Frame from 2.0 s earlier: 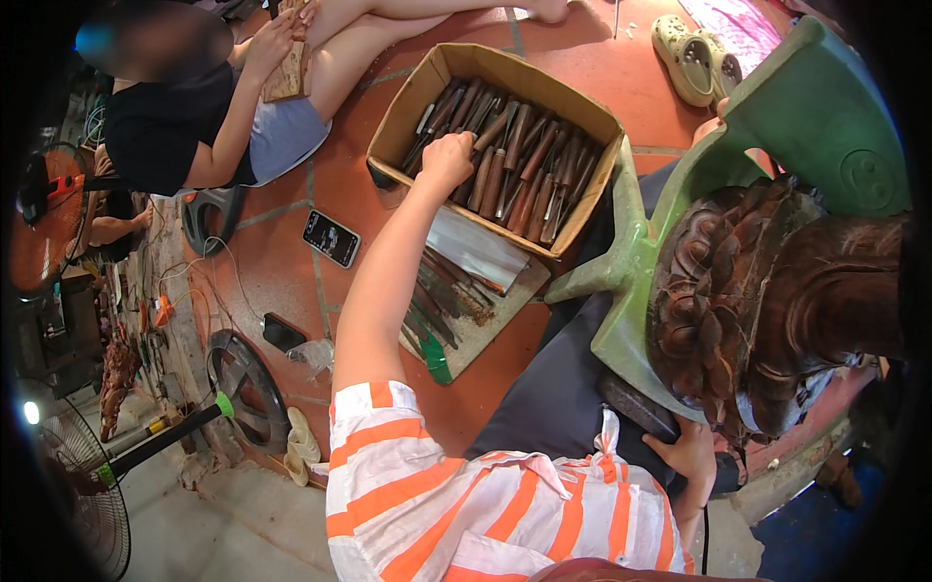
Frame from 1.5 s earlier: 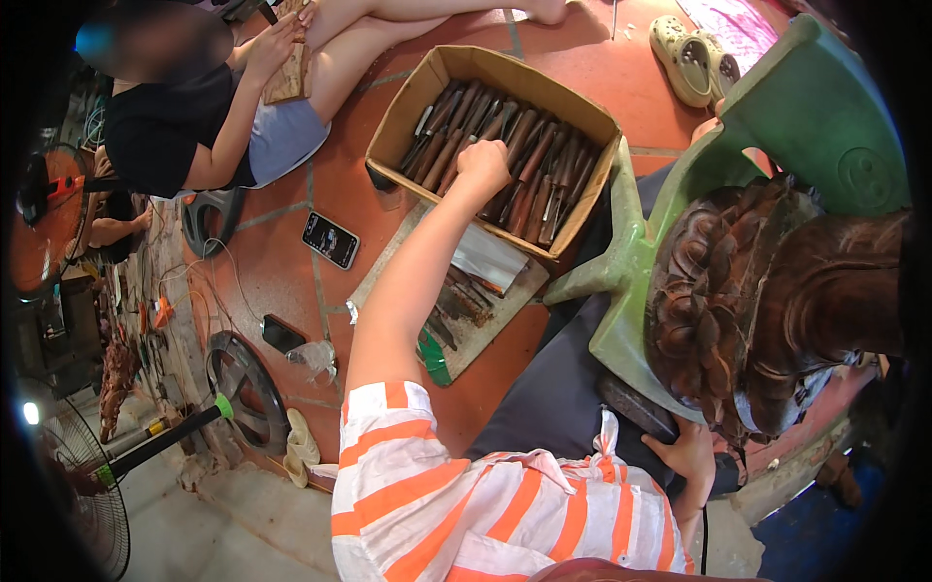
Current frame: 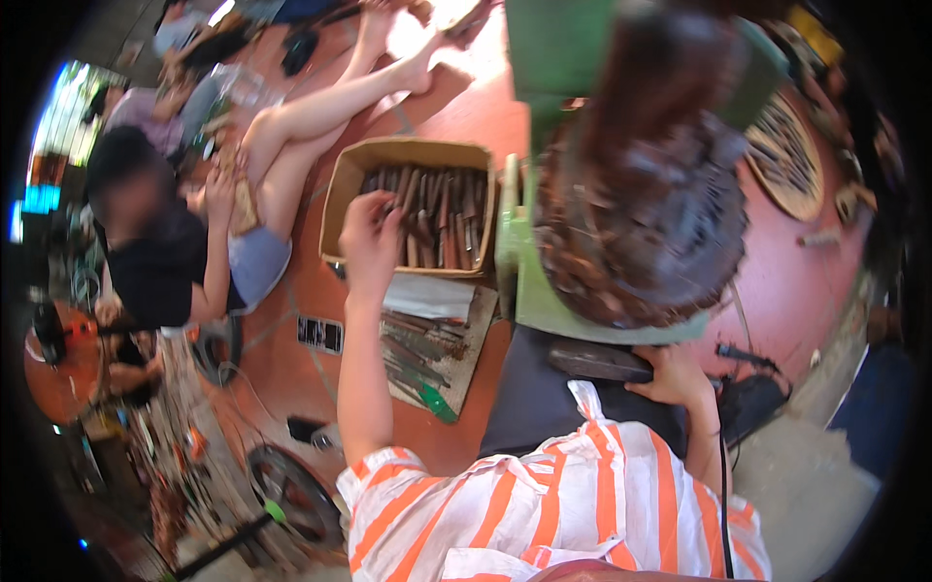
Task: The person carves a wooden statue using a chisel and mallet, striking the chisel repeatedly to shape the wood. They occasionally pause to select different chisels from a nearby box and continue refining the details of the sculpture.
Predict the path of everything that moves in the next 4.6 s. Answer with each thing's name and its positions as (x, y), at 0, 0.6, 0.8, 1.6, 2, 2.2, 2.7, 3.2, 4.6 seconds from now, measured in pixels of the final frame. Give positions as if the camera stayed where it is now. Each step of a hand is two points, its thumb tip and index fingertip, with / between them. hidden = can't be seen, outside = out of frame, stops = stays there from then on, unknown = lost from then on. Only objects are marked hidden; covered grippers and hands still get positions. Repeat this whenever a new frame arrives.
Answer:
dark wooden mallet: (619, 365) (642, 431) (670, 418) (840, 406) (758, 378) (748, 398) (831, 414) (831, 420) (839, 394)
chisel with dark wooden handle: (384, 214) (615, 401) (604, 376) (762, 349) (742, 325) (732, 314) (706, 286) (706, 311) (727, 261)
left hand: (395, 211)/(387, 198) (626, 414)/(629, 397) (608, 415)/(622, 395) (830, 327)/(764, 347) (639, 164)/(725, 168) (659, 179)/(735, 182) (743, 217)/(696, 298) (745, 256)/(706, 304) (845, 134)/(825, 133)
right hand: (632, 389)/(635, 354) (640, 450)/(658, 427) (659, 449)/(679, 426) (791, 463)/(817, 421) (762, 450)/(827, 409) (765, 454)/(818, 417) (832, 421)/(861, 428) (828, 425)/(858, 438) (843, 407)/(877, 406)

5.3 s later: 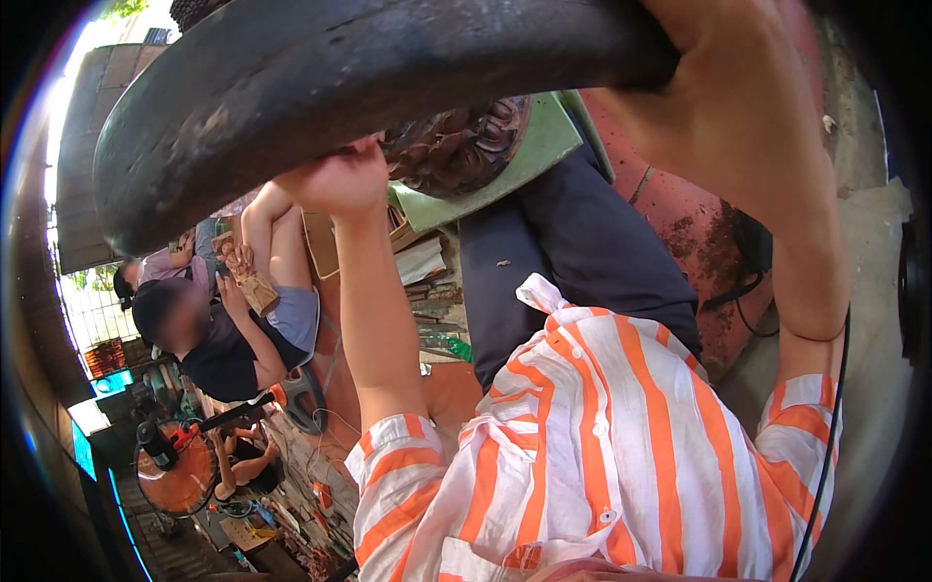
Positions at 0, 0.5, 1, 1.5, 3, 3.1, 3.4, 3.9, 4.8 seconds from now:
dark wooden mallet: (408, 70) (441, 52) (476, 44) (500, 44) (461, 24) (459, 24) (470, 27) (465, 32) (561, 234)
chisel with dark wooden handle: (342, 150) hidden hidden hidden (331, 119) (318, 129) (299, 149) (353, 199) (353, 320)
left hand: (230, 144)/(314, 136) (195, 96)/(240, 56) (218, 107)/(262, 43) (267, 86)/(318, 48) (230, 104)/(321, 101) (223, 115)/(314, 112) (220, 129)/(283, 92) (298, 173)/(364, 184) (330, 306)/(343, 298)
right hand: (589, 44)/outside (614, 53)/outside (645, 68)/outside (637, 72)/(634, 6) (627, 55)/outside (628, 53)/outside (638, 59)/outside (644, 66)/outside (605, 242)/(595, 218)

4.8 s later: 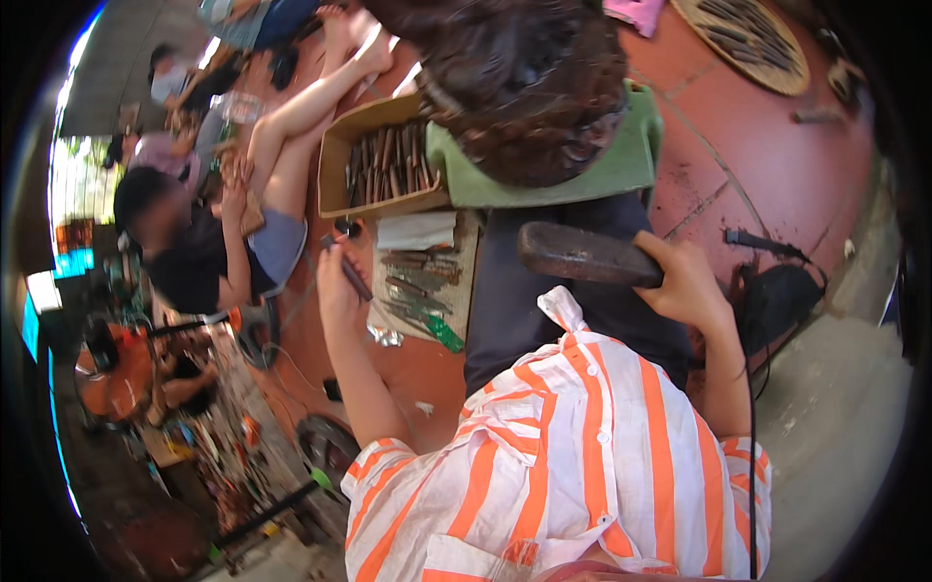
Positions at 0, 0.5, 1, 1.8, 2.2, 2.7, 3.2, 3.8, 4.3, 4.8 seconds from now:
dark wooden mallet: (604, 259) (592, 251) (585, 252) (589, 262) (589, 267) (766, 106) (716, 75) (683, 38) (507, 38) (515, 39)
chisel with reddish-brown handle: hidden hidden (437, 266) (338, 217) (383, 95) (423, 59) (422, 45) (441, 46) (459, 69) (451, 82)
left hand: (330, 247)/(345, 242) (412, 264)/(404, 269) (443, 255)/(439, 265) (337, 207)/(336, 183) (227, 127)/(371, 3) (347, 12)/(429, 60) (346, 8)/(421, 38) (388, 2)/(452, 57) (397, 7)/(462, 55) (376, 32)/(443, 98)
right hand: (642, 282)/(642, 257) (614, 278)/(618, 256) (608, 279)/(613, 255) (605, 285)/(609, 258) (613, 296)/(618, 263) (716, 175)/(736, 120) (662, 90)/outside (705, 29)/outside (695, 66)/outside (718, 73)/outside

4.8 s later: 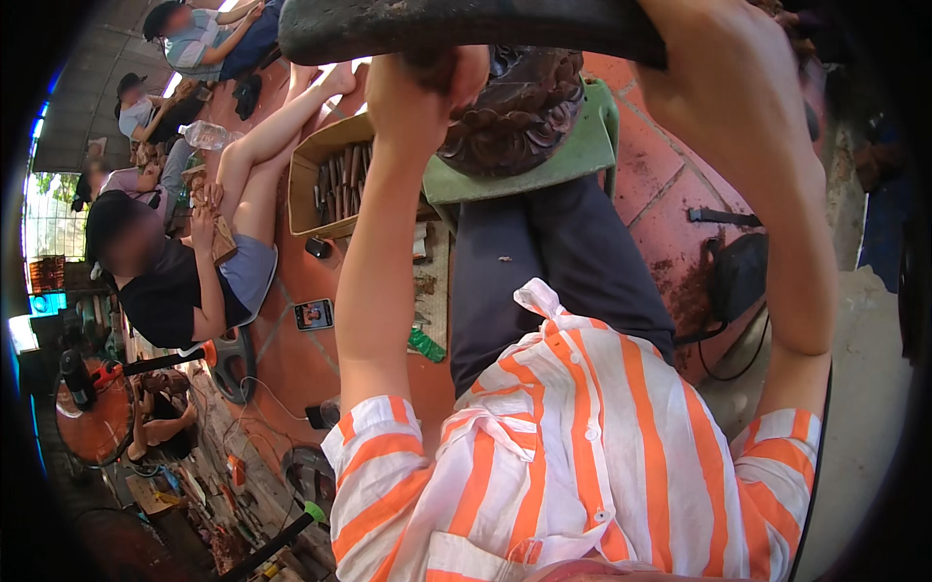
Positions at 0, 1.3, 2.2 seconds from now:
dark wooden mallet: (495, 23) (500, 29) (687, 54)
chisel with reddish-brown handle: (434, 70) (400, 73) (483, 40)
left hand: (372, 25)/(426, 86) (298, 51)/(386, 78) outside/(496, 38)
right hand: (655, 37)/outside (669, 69)/(662, 6) (672, 45)/outside

